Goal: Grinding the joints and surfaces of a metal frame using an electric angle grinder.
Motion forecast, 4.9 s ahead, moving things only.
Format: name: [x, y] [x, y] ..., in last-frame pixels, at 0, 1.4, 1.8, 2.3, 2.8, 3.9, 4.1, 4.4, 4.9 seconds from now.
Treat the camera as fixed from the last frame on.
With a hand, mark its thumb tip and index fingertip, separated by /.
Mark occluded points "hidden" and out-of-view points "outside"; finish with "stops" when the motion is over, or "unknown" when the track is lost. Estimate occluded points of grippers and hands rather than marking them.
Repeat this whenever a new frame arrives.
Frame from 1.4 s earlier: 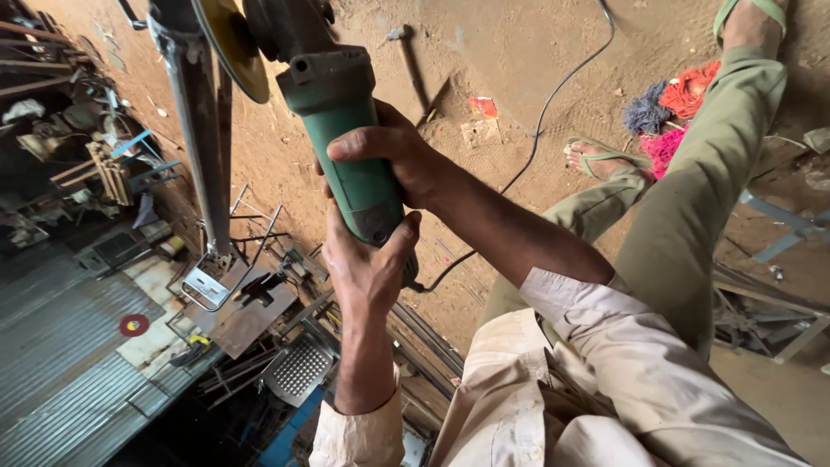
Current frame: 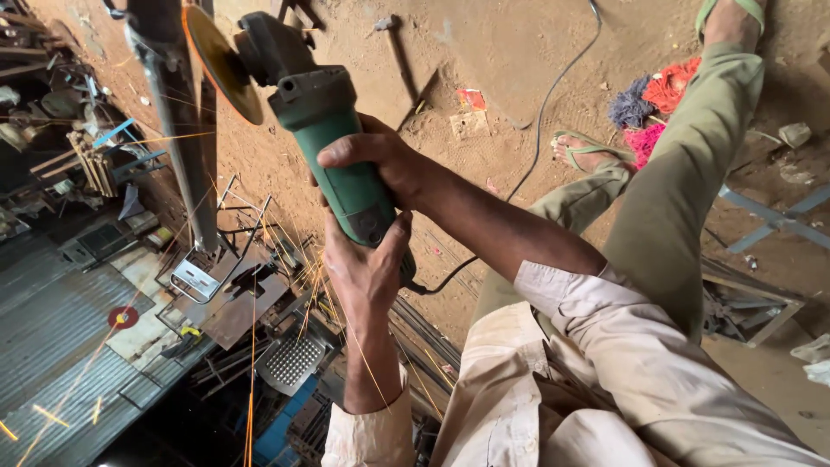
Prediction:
green angle grinder: [324, 132] outside hidden hidden hidden hidden hidden hidden hidden
left hand: [405, 216]/[351, 194] [236, 76]/[224, 25] outside [187, 30]/outside [225, 50]/[110, 48] [198, 71]/[121, 21] [205, 77]/[114, 26] [230, 5]/outside [210, 26]/outside

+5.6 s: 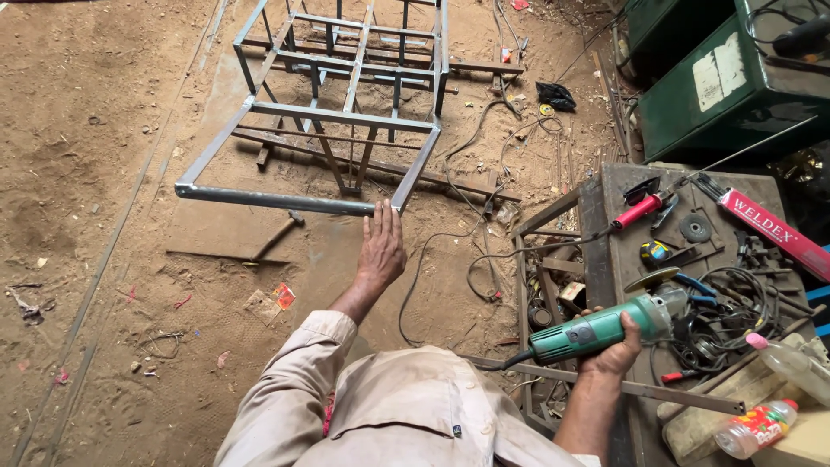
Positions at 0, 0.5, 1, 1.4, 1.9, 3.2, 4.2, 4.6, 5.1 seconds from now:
green angle grinder: [607, 330] [609, 333] [602, 330] [598, 326] [598, 326] [545, 323] [426, 270] stops
left hand: [393, 238]/[392, 208] [397, 223]/[403, 197] [393, 229]/[400, 203] [399, 228]/[401, 201] [396, 231]/[401, 203] [395, 228]/[403, 201] [417, 339]/[420, 304] [437, 303]/[420, 283] [433, 322]/[417, 286]
right hand: [624, 314]/[612, 305] [628, 320]/[610, 310] [620, 317]/[606, 307] [615, 315]/[599, 306] [614, 313]/[604, 304] [557, 311]/[553, 301] [403, 274]/[431, 260] [402, 253]/[419, 249] [397, 260]/[422, 253]

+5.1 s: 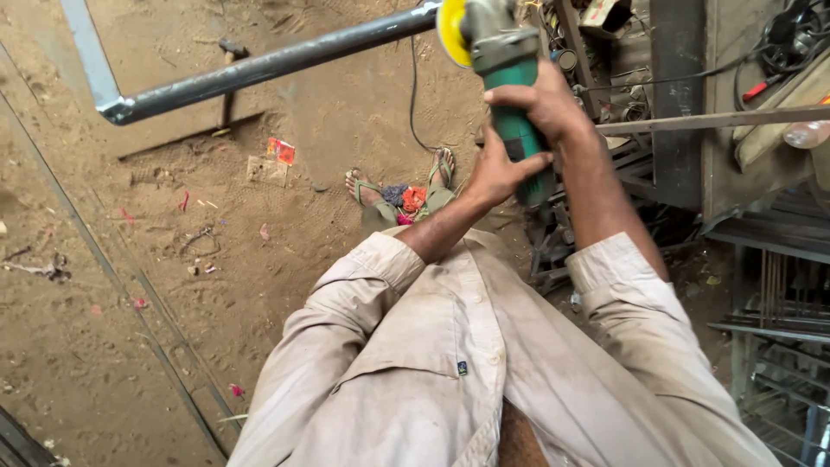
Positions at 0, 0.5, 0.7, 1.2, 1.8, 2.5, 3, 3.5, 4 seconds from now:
green angle grinder: [510, 88] [507, 95] [545, 81] [570, 70] [643, 114] [740, 2] outside outside outside
left hand: [545, 156]/[498, 112] [522, 172]/[507, 107] [516, 188]/[514, 134] [473, 162]/[470, 107] [445, 34]/outside [443, 46]/outside [430, 8]/outside [453, 15]/outside outside
right hand: [490, 98]/[503, 67] [491, 82]/[495, 69] [538, 55]/[539, 52] [587, 41]/[578, 22] [666, 96]/[658, 73] outside outside outside outside

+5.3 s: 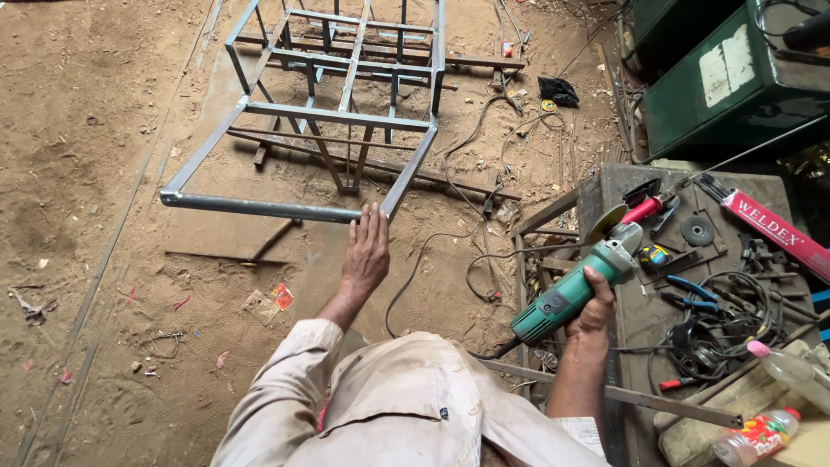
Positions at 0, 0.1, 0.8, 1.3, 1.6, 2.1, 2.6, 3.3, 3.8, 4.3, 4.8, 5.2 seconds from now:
green angle grinder: [580, 284] [583, 283] [574, 289] [573, 290] [568, 288] [570, 293] [567, 301] [567, 299] [568, 302] [564, 306] [549, 311] [494, 310]
left hand: [379, 239]/[381, 212] [377, 248]/[380, 217] [381, 236]/[383, 204] [387, 247]/[385, 217] [390, 236]/[384, 210] [382, 256]/[383, 224] [383, 230]/[386, 203] [385, 231]/[391, 206] [388, 240]/[387, 213] [394, 238]/[390, 209] [393, 234]/[391, 210] [367, 252]/[380, 212]
right hand: [589, 270]/[578, 264] [591, 270]/[581, 264] [581, 276]/[572, 270] [582, 276]/[572, 270] [575, 275]/[573, 268] [577, 281]/[570, 274] [573, 289]/[565, 283] [574, 285]/[566, 281] [574, 290]/[567, 284] [570, 292]/[565, 284] [553, 299]/[551, 288] [498, 301]/[498, 290]

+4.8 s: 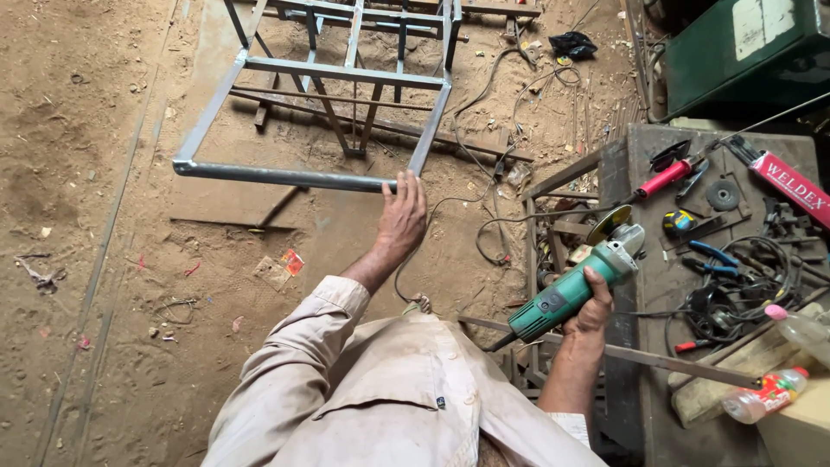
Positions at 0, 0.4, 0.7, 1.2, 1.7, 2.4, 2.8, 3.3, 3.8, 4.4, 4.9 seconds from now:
green angle grinder: [581, 282] [527, 282] [469, 299] [471, 303] [467, 266] [438, 238] [451, 241] [464, 233] [447, 226] [466, 232] [444, 226]
left hand: [418, 204]/[415, 178] [392, 222]/[406, 181] [397, 200]/[415, 173] [393, 287]/[400, 258] [399, 325]/[416, 304] [445, 274]/[453, 269] [467, 274]/[452, 269] [476, 278]/[474, 259] [452, 276]/[446, 248] [477, 279]/[469, 251] [447, 258]/[464, 241]
right hand: [587, 270]/[582, 258] [533, 273]/[529, 261] [491, 302]/[494, 271] [452, 294]/[485, 289] [436, 254]/[495, 258] [415, 239]/[445, 218] [439, 241]/[456, 229] [440, 234]/[474, 216] [424, 227]/[456, 210] [446, 234]/[473, 210] [423, 222]/[457, 208]

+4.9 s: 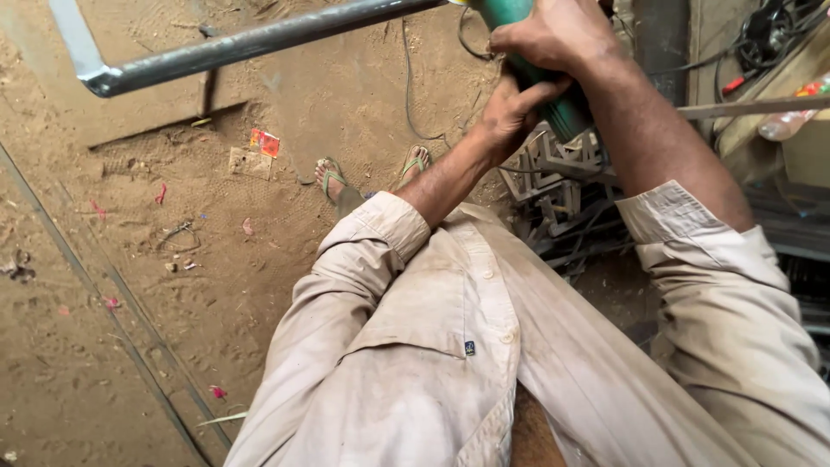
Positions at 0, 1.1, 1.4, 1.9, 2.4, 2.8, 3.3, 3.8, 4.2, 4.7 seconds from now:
green angle grinder: [529, 39] [513, 77] [499, 62] [519, 48] [535, 46] [506, 62] [527, 63] [529, 24] [529, 19] [548, 42]
left hand: [559, 87]/[552, 51] [536, 136]/[503, 111] [536, 118]/[509, 101] [558, 116]/[502, 91] [576, 111]/[519, 73] [544, 134]/[495, 92] [555, 137]/[502, 96] [564, 90]/[510, 65] [562, 80]/[515, 50] [556, 121]/[516, 73]
right hand: [499, 43]/[534, 3] [492, 80]/[516, 47] [476, 74]/[506, 24] [513, 56]/[509, 48] [528, 62]/[527, 20] [497, 94]/[511, 39] [521, 91]/[526, 42] [527, 47]/[524, 20] [519, 38]/outside [538, 66]/[544, 32]

